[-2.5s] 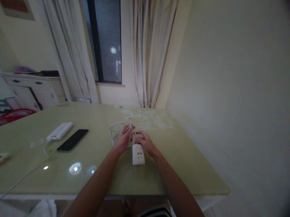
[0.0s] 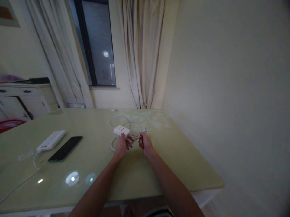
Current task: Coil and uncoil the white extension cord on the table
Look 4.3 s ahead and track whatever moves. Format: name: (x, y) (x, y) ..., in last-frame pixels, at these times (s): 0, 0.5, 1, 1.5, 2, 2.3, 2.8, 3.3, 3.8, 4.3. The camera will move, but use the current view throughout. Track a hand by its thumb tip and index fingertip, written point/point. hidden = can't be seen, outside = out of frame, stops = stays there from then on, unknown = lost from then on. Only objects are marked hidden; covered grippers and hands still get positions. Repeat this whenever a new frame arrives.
white extension cord with socket block: (124, 130) (130, 132) (132, 132) (134, 134) (135, 139) (133, 143) (128, 142) (128, 140) (126, 145) (127, 159)
left hand: (124, 133)/(133, 138) (133, 137)/(130, 141) (130, 138)/(130, 132) (135, 141)/(135, 141) (137, 146)/(137, 147) (136, 154)/(130, 159) (119, 151)/(116, 154) (121, 152)/(123, 142) (132, 151)/(132, 156) unknown
right hand: (139, 132)/(139, 139) (142, 132)/(141, 135) (142, 131)/(142, 137) (146, 130)/(144, 140) (149, 132)/(147, 137) (146, 132)/(147, 138) (143, 133)/(141, 144) (143, 133)/(141, 144) (143, 134)/(142, 141) (153, 128)/(148, 134)

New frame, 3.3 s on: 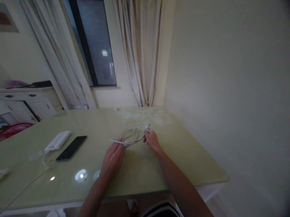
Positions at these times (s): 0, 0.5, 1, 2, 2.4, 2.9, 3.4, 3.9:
white extension cord with socket block: (130, 137) (129, 142) (131, 156) (135, 156) (129, 139) (129, 133) (129, 131) (110, 129)
left hand: (124, 150)/(126, 139) (135, 148)/(135, 153) unknown
right hand: (145, 131)/(144, 141) (146, 131)/(145, 138) (155, 124)/(150, 131) (175, 120)/(170, 125) (167, 121)/(163, 125) (143, 129)/(144, 134) (134, 138)/(134, 137) (135, 139)/(134, 135)

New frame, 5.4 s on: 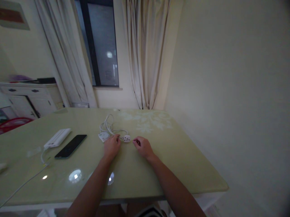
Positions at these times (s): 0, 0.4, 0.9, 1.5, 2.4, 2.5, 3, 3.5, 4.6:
white extension cord with socket block: (111, 132) (111, 132) (111, 132) (111, 132) (111, 132) (111, 132) (117, 131) (121, 130) (129, 130)
left hand: (118, 138)/(119, 135) (118, 138)/(120, 136) (119, 139)/(120, 136) (119, 139)/(120, 136) (116, 140)/(116, 134) (116, 140)/(116, 134) (125, 142)/(127, 139) (126, 142)/(133, 136) (105, 130)/(106, 131)
right hand: (134, 142)/(133, 143) (134, 142)/(133, 143) (134, 142)/(133, 143) (134, 143)/(133, 142) (133, 143)/(133, 143) (133, 142)/(132, 143) (136, 139)/(135, 139) (133, 142)/(133, 140) (149, 128)/(147, 131)

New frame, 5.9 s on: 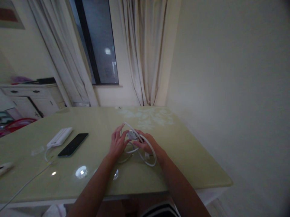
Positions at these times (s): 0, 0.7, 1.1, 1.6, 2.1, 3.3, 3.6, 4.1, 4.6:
white extension cord with socket block: (135, 141) (132, 140) (133, 141) (132, 141) (125, 143) (133, 135) stops
left hand: (129, 138)/(129, 131) (125, 136)/(123, 131) (124, 139)/(130, 130) (127, 136)/(128, 127) (113, 129)/(104, 123) (112, 132)/(105, 126) (110, 135)/(94, 130) (122, 136)/(124, 133) (129, 138)/(128, 135)
right hand: (133, 143)/(133, 129) (132, 144)/(132, 130) (133, 141)/(132, 130) (134, 140)/(133, 132) (140, 132)/(138, 134) (151, 125)/(151, 122) (162, 124)/(161, 122) (158, 124)/(158, 123) (153, 127)/(149, 125)

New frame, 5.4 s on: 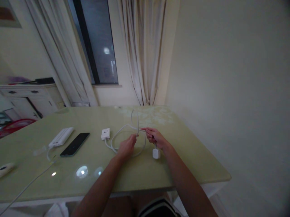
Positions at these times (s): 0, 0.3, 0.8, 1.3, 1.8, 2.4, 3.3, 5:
white extension cord with socket block: (134, 129) (139, 137) (136, 144) (135, 145) (136, 144) (131, 143) (147, 134) (139, 124)
left hand: (135, 140)/(138, 137) (140, 144)/(144, 141) (135, 137)/(135, 134) (114, 130)/(114, 131) (105, 129)/(106, 129) (103, 128)/(105, 129) (128, 133)/(128, 134) (95, 125)/(100, 121)
right hand: (145, 129)/(141, 129) (148, 125)/(141, 126) (143, 130)/(138, 134) (162, 125)/(160, 125) (168, 127)/(169, 123) (140, 144)/(137, 132) (130, 149)/(128, 138) (166, 117)/(163, 114)

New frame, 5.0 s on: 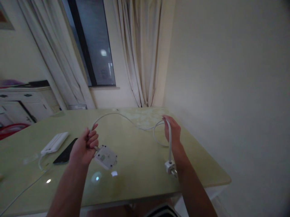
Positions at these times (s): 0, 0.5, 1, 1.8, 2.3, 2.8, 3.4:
white extension cord with socket block: (137, 127) (129, 149) (144, 150) (131, 122) (133, 123) (131, 123) (134, 122)
left hand: (91, 130)/(96, 125) (40, 136)/(45, 129) unknown
right hand: (164, 119)/(161, 116) (208, 94)/(203, 93) (206, 72)/(200, 86) (149, 125)/(151, 133) (137, 137)/(138, 142) (146, 129)/(140, 129) (149, 127)/(147, 123)

